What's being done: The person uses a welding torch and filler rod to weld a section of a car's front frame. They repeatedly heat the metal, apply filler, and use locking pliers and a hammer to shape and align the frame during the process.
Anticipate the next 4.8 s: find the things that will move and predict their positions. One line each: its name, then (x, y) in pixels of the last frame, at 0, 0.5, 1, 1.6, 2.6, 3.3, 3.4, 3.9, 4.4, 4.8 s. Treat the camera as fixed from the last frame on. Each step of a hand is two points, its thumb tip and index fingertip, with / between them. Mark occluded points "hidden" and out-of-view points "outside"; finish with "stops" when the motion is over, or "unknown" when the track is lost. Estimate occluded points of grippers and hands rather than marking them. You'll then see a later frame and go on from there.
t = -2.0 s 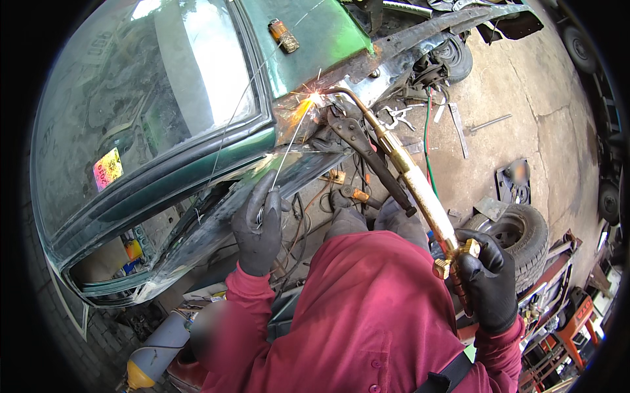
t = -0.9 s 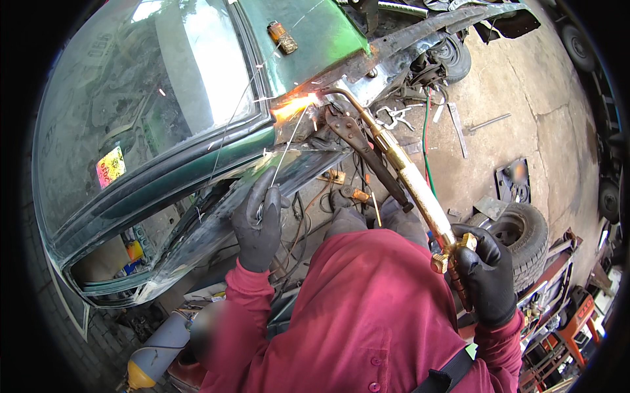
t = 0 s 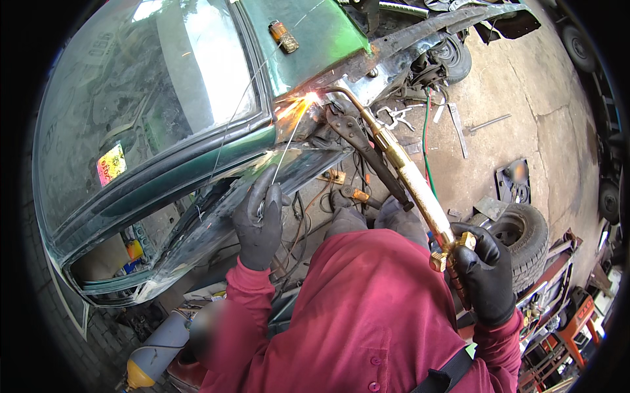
brass welding torch: (411, 175) (411, 176) (411, 176) (411, 176) (513, 163) (522, 118) (528, 123) (482, 149) (427, 208) (446, 242)
thin filler wire with coiled end: (276, 175) (275, 175) (275, 175) (275, 174) (296, 191) (291, 235) (316, 231) (459, 196) (444, 163) (444, 193)
left hand: (272, 192)/(272, 167) (272, 192)/(272, 167) (273, 192)/(272, 168) (273, 191)/(272, 166) (284, 223)/(284, 198) (306, 250)/(288, 233) (341, 256)/(323, 233) (472, 203)/(456, 182) (451, 193)/(443, 176) (453, 228)/(454, 208)
right hand: (461, 247)/(449, 235) (458, 250)/(451, 231) (459, 251)/(452, 232) (458, 251)/(451, 233) (539, 246)/(534, 233) (572, 163)/(557, 159) (575, 163)/(557, 158) (555, 160)/(526, 149) (507, 176)/(487, 164) outside

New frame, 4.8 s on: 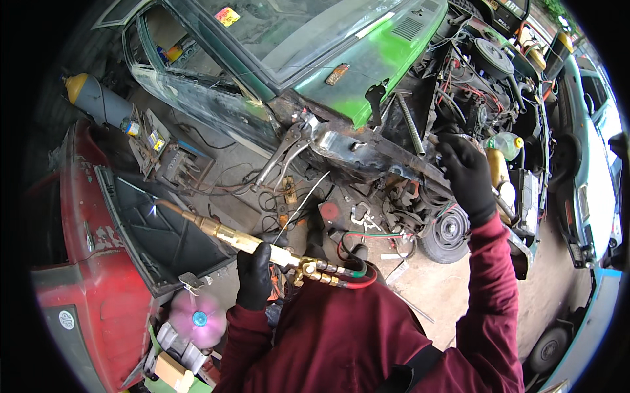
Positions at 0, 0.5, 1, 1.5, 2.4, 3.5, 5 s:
brass welding torch: (251, 245) (232, 268) (231, 256) (234, 242) (224, 214) (237, 222) (243, 226)
thin filler wire with coiled end: (285, 226) (266, 238) (256, 231) (259, 225) (250, 211) (259, 218) (268, 221)
slim ring-ended steel wrench: hidden hidden hidden (404, 105) (340, 110) (323, 114) (323, 118)
left hand: (262, 243)/(281, 244) (242, 267)/(257, 263) (233, 254)/(245, 250) (236, 243)/(244, 239) (230, 219)/(241, 214) (244, 224)/(258, 230) (253, 233)/(261, 230)
right hand: (441, 153)/(436, 148) (397, 128)/(392, 114) (385, 117)/(385, 112) (398, 109)/(402, 104) (346, 141)/(349, 103) (330, 126)/(325, 117) (333, 111)/(330, 106)

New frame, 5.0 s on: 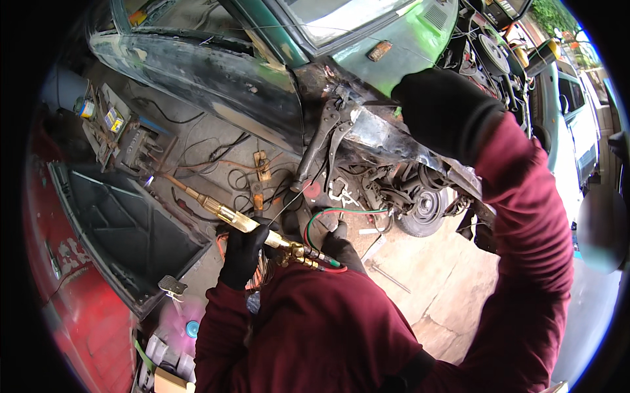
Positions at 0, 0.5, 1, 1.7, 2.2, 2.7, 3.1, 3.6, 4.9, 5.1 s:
brass welding torch: (246, 224) (243, 223) (253, 229) (292, 256) (293, 261) (302, 261) (285, 246) (269, 254) (290, 255) (293, 251)
thin filler wire with coiled end: (278, 215) (277, 212) (283, 221) (321, 243) (327, 246) (334, 241) (312, 228) (298, 237) (321, 243) (322, 238)
slim ring-ended steel wrench: (389, 103) (393, 98) (469, 152) (444, 113) (444, 113) (444, 113) (444, 113) (444, 113) (444, 113) hidden
left hand: (261, 231)/(269, 226) (259, 228)/(269, 229) (267, 233)/(278, 233) (312, 258)/(319, 254) (321, 270)/(318, 256) (323, 259)/(331, 252) (299, 244)/(310, 243) (285, 256)/(293, 251) (314, 258)/(320, 254) (315, 253)/(321, 245)
right hand: (401, 98)/(392, 90) (406, 115)/(396, 106) (493, 191)/(486, 174) (459, 148)/(463, 128) (449, 188)/(445, 174) (465, 188)/(461, 174) (465, 149)/(463, 132) (406, 117)/(399, 114) (457, 130)/(457, 116) (510, 151)/(517, 142)

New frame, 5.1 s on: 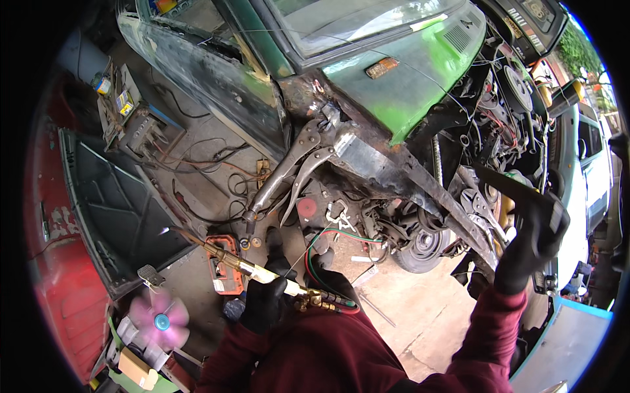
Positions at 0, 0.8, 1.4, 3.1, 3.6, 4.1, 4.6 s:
brass welding torch: (261, 274) (243, 269) (242, 267) (377, 227) (375, 222) stops
thin filler wire with coiled end: (293, 266) (276, 264) (276, 261) (405, 252) (405, 249) hidden hidden
flat steel chisel: (512, 189) (393, 89) (379, 88) (554, 286) (550, 273) (546, 268) (543, 266)
left hand: (282, 280)/(292, 274) (265, 277)/(267, 281) (265, 274)/(264, 277) (385, 260)/(390, 258) (386, 253)/(390, 252) (385, 256)/(391, 252) (386, 259)/(393, 257)
right hand: (521, 205)/(532, 195) (373, 102)/(373, 93) (353, 101)/(348, 89) (571, 310)/(560, 263) (571, 298)/(558, 245) (565, 294)/(556, 240) (564, 296)/(556, 238)

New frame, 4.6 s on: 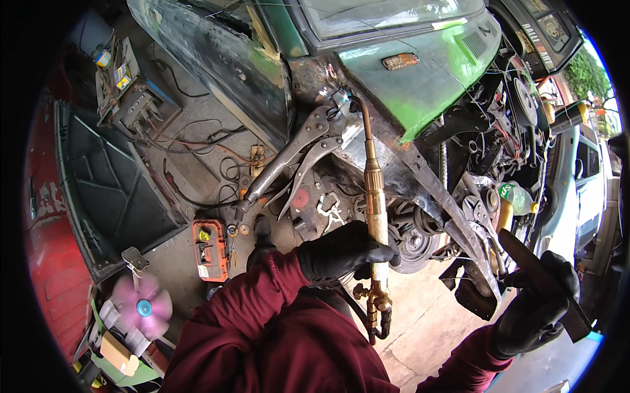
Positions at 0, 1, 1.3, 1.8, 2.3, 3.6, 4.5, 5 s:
brass welding torch: (377, 218) (359, 224) (294, 301) (274, 296) (273, 291) (257, 281) (232, 299) (291, 276)
thin filler wire with coiled end: hidden hidden (360, 296) (341, 283) (339, 279) (303, 283) (276, 282) (337, 284)
flat steel chisel: (544, 283) (525, 230) (438, 109) (386, 74) (379, 67) (406, 122) (382, 165) (374, 156)
left hand: (384, 261)/(390, 259) (370, 281)/(380, 271) (329, 335)/(334, 302) (309, 319)/(312, 305) (308, 313)/(309, 306) (288, 304)/(294, 286) (260, 309)/(270, 290) (317, 301)/(331, 287)
right hand: (562, 314)/(559, 257) (544, 254)/(527, 187) (424, 125)/(410, 101) (367, 86)/(374, 91) (358, 79)/(360, 76) (380, 137)/(374, 112) (373, 200)/(380, 171) (365, 347)/(353, 308)

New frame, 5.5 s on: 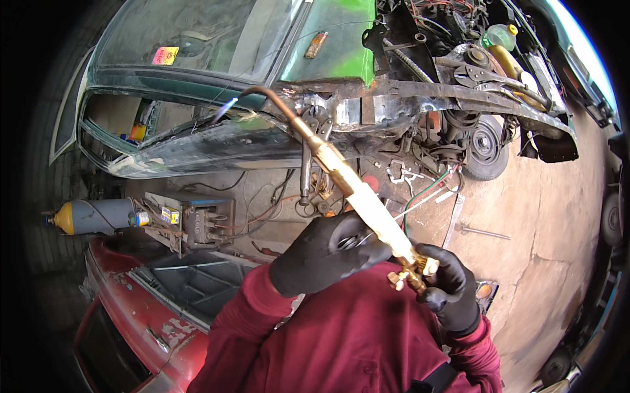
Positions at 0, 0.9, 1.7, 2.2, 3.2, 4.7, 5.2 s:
brass welding torch: (364, 201) (446, 224) (414, 223) (421, 227) (369, 206) (352, 193) (353, 194)
thin filler wire with coiled end: (386, 223) (230, 252) (249, 156) (253, 152) (243, 164) (264, 143) (262, 143)
left hand: (373, 251)/(379, 236) (223, 266)/(234, 245) (242, 158)/(255, 154) (250, 156)/(264, 153) (238, 170)/(247, 164) (259, 149)/(269, 143) (258, 148)/(268, 142)
right hand: (431, 296)/(420, 249) (473, 295)/(462, 267) (409, 295)/(413, 281) (411, 305)/(413, 291) (370, 281)/(378, 271) (351, 268)/(353, 266) (351, 269)/(354, 265)

